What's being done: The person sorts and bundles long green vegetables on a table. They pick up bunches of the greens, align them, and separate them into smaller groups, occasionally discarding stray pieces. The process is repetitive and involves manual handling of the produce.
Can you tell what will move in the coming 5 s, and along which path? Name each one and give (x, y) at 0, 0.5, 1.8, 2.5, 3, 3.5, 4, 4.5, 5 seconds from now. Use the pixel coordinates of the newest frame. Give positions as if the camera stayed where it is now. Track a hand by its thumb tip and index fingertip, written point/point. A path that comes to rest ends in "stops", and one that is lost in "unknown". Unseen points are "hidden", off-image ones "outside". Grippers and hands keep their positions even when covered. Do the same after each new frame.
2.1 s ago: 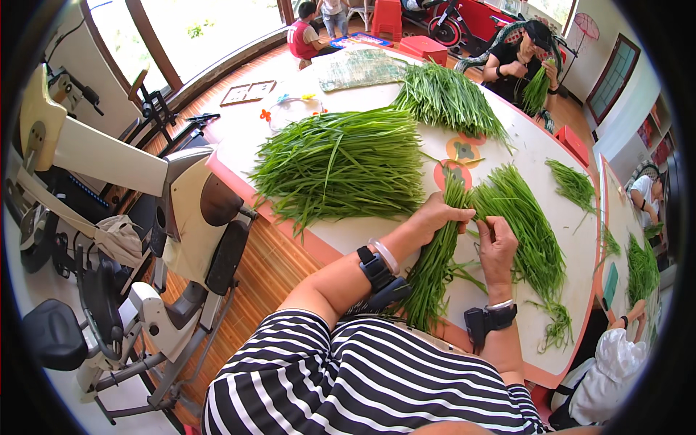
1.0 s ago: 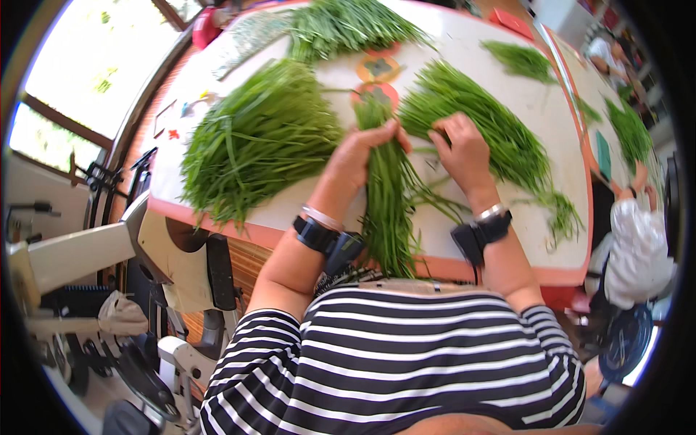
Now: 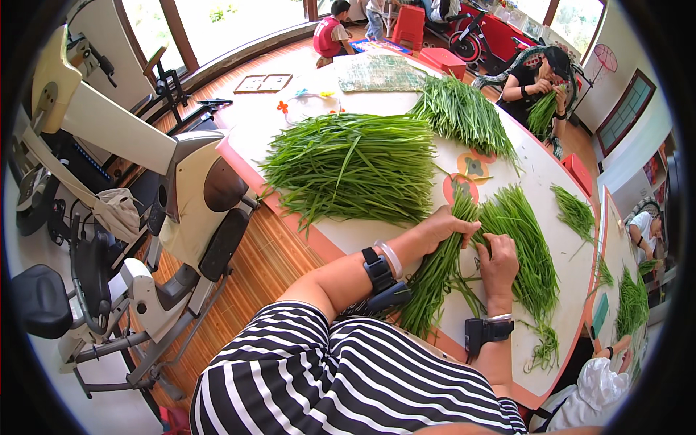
left hand: (479, 223)/(469, 229) (476, 225)/(472, 228) (479, 224)/(469, 230) (481, 230)/(474, 233) (477, 228)/(473, 232) (477, 226)/(472, 228) (467, 203)/(470, 215) (476, 216)/(475, 221) (472, 216)/(472, 216)
right hand: (481, 244)/(488, 238) (478, 246)/(484, 240) (490, 243)/(498, 231) (504, 240)/(503, 230) (483, 242)/(488, 223) (477, 243)/(480, 225) (482, 249)/(487, 242) (505, 242)/(508, 242) (506, 236)/(511, 235)

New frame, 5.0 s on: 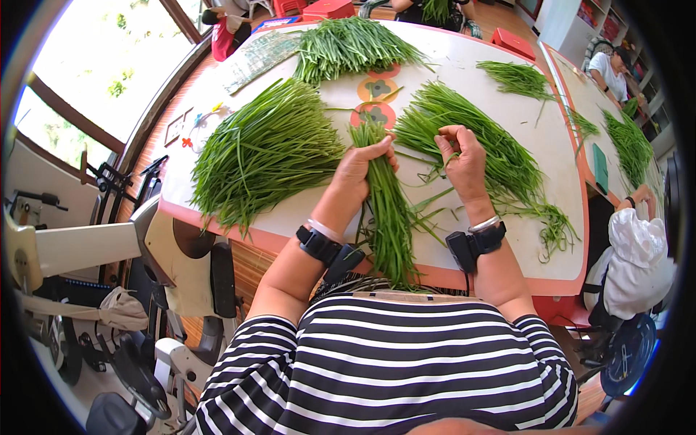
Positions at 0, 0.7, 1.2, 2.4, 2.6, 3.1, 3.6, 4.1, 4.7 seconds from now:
thick bunch of green chives: (385, 201) (400, 190) (400, 192) (396, 197) (390, 191) (325, 177) (152, 164) (252, 140) hidden
left hand: (388, 138)/(391, 137) (399, 133)/(403, 136) (406, 137)/(402, 136) (400, 139)/(405, 134) (385, 124)/(391, 122) (284, 98)/(298, 95) (159, 95)/(158, 97) (309, 113)/(282, 84) (325, 129)/(310, 72)
right hand: (439, 136)/(443, 133) (423, 148)/(426, 144) (414, 156)/(421, 153) (411, 156)/(411, 150) (422, 154)/(419, 144) (437, 138)/(439, 137) (432, 147)/(435, 147) stops

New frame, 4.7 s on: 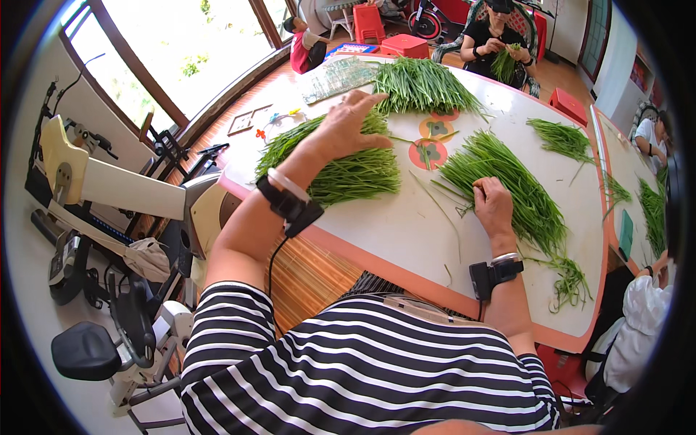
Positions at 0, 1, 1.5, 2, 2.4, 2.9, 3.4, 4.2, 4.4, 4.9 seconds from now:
thin bunch of green chives: hidden hidden hidden (397, 185) (418, 199) (430, 213) (435, 208) (426, 189) (439, 203) (367, 147)
left hand: (390, 150)/(387, 101) (465, 156)/(465, 165) (462, 171)/(470, 170) (399, 126)/(406, 131) (435, 147)/(438, 158) (458, 170)/(455, 171) (460, 169)/(461, 174) (427, 138)/(435, 147) (454, 155)/(459, 165) (331, 96)/(355, 114)
right hand: (476, 190)/(478, 189) (491, 184)/(494, 184) (479, 183)/(481, 180) (491, 180)/(496, 179) (478, 189)/(480, 186) (475, 187)/(479, 187) (470, 187)/(473, 184) (482, 185)/(484, 183) (481, 186)/(484, 184) (454, 197)/(458, 190)

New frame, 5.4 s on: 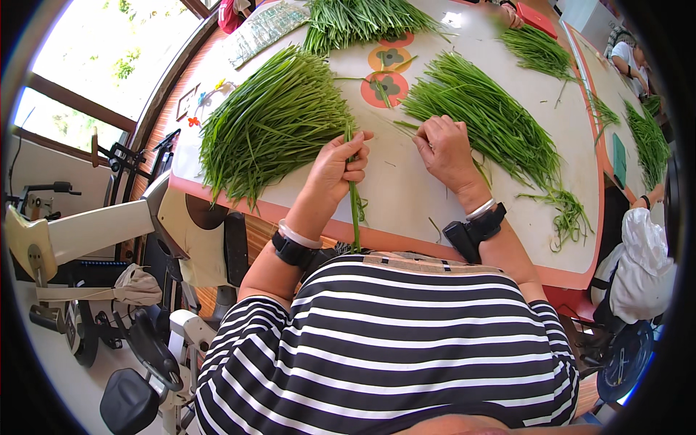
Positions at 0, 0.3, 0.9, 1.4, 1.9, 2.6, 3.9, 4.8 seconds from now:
thin bunch of green chives: (353, 187) (368, 171) (381, 143) (387, 134) (390, 153) (390, 144) (380, 138) (387, 150)
left hand: (360, 131)/(368, 136) (368, 110)/(376, 115) (381, 78)/(392, 82) (367, 68)/(380, 72) (395, 88)/(397, 105) (384, 87)/(391, 96) (356, 77)/(364, 81) (399, 102)/(401, 93)
right hand: (416, 140)/(423, 139) (408, 156)/(416, 152) (437, 122)/(442, 122) (440, 119)/(444, 111) (441, 126)/(445, 123) (436, 124)/(439, 120) (454, 113)/(453, 111) (440, 122)/(441, 123)

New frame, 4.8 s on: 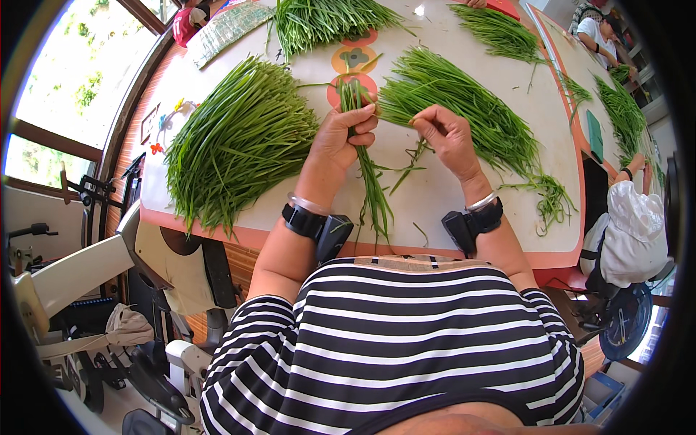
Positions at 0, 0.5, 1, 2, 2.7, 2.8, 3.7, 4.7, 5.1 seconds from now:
wilted chive strand: (412, 162) (549, 157) hidden hidden hidden hidden hidden hidden hidden
left hand: (371, 107)/(371, 96) (367, 95)/(367, 96) (368, 93)/(370, 96) (391, 106)/(391, 109) (378, 100)/(370, 110) (381, 103)/(373, 112) (368, 95)/(373, 105) (390, 112)/(388, 113) (385, 109)/(383, 106)
right hand: (415, 122)/(416, 123) (582, 135)/(577, 132) (492, 140)/(492, 138) (416, 122)/(419, 121) (422, 121)/(424, 117) (423, 118)/(426, 115) (424, 120)/(427, 117) (412, 130)/(415, 124) (419, 124)/(416, 116)

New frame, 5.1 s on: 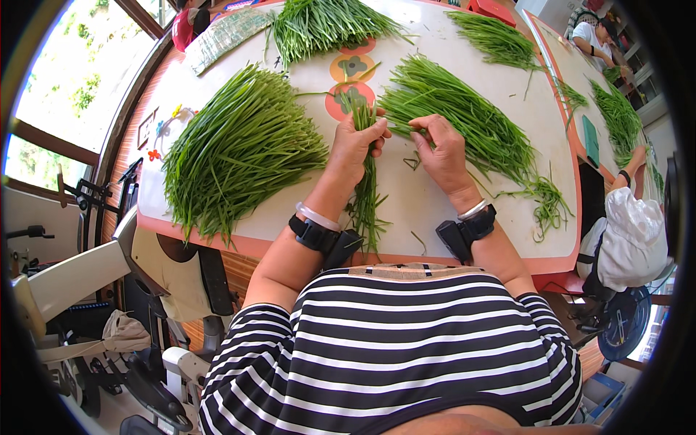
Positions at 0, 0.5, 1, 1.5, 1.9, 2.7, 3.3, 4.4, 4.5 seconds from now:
thin bunch of green chives: (367, 176) (377, 172) (379, 177) (378, 168) (385, 185) (366, 171) (374, 177) (377, 172) (377, 172)
left hand: (384, 118)/(381, 115) (392, 122)/(387, 108) (394, 122)/(400, 122) (377, 111)/(381, 97) (409, 127)/(411, 129) (374, 104)/(378, 126) (394, 112)/(394, 127) (385, 109)/(394, 113) (382, 107)/(392, 112)
right hand: (417, 133)/(414, 126) (415, 133)/(416, 125) (412, 138)/(409, 127) (422, 129)/(421, 123) (405, 143)/(407, 136) (428, 127)/(432, 121) (427, 124)/(428, 121) (414, 138)/(413, 133) (414, 138)/(412, 133)

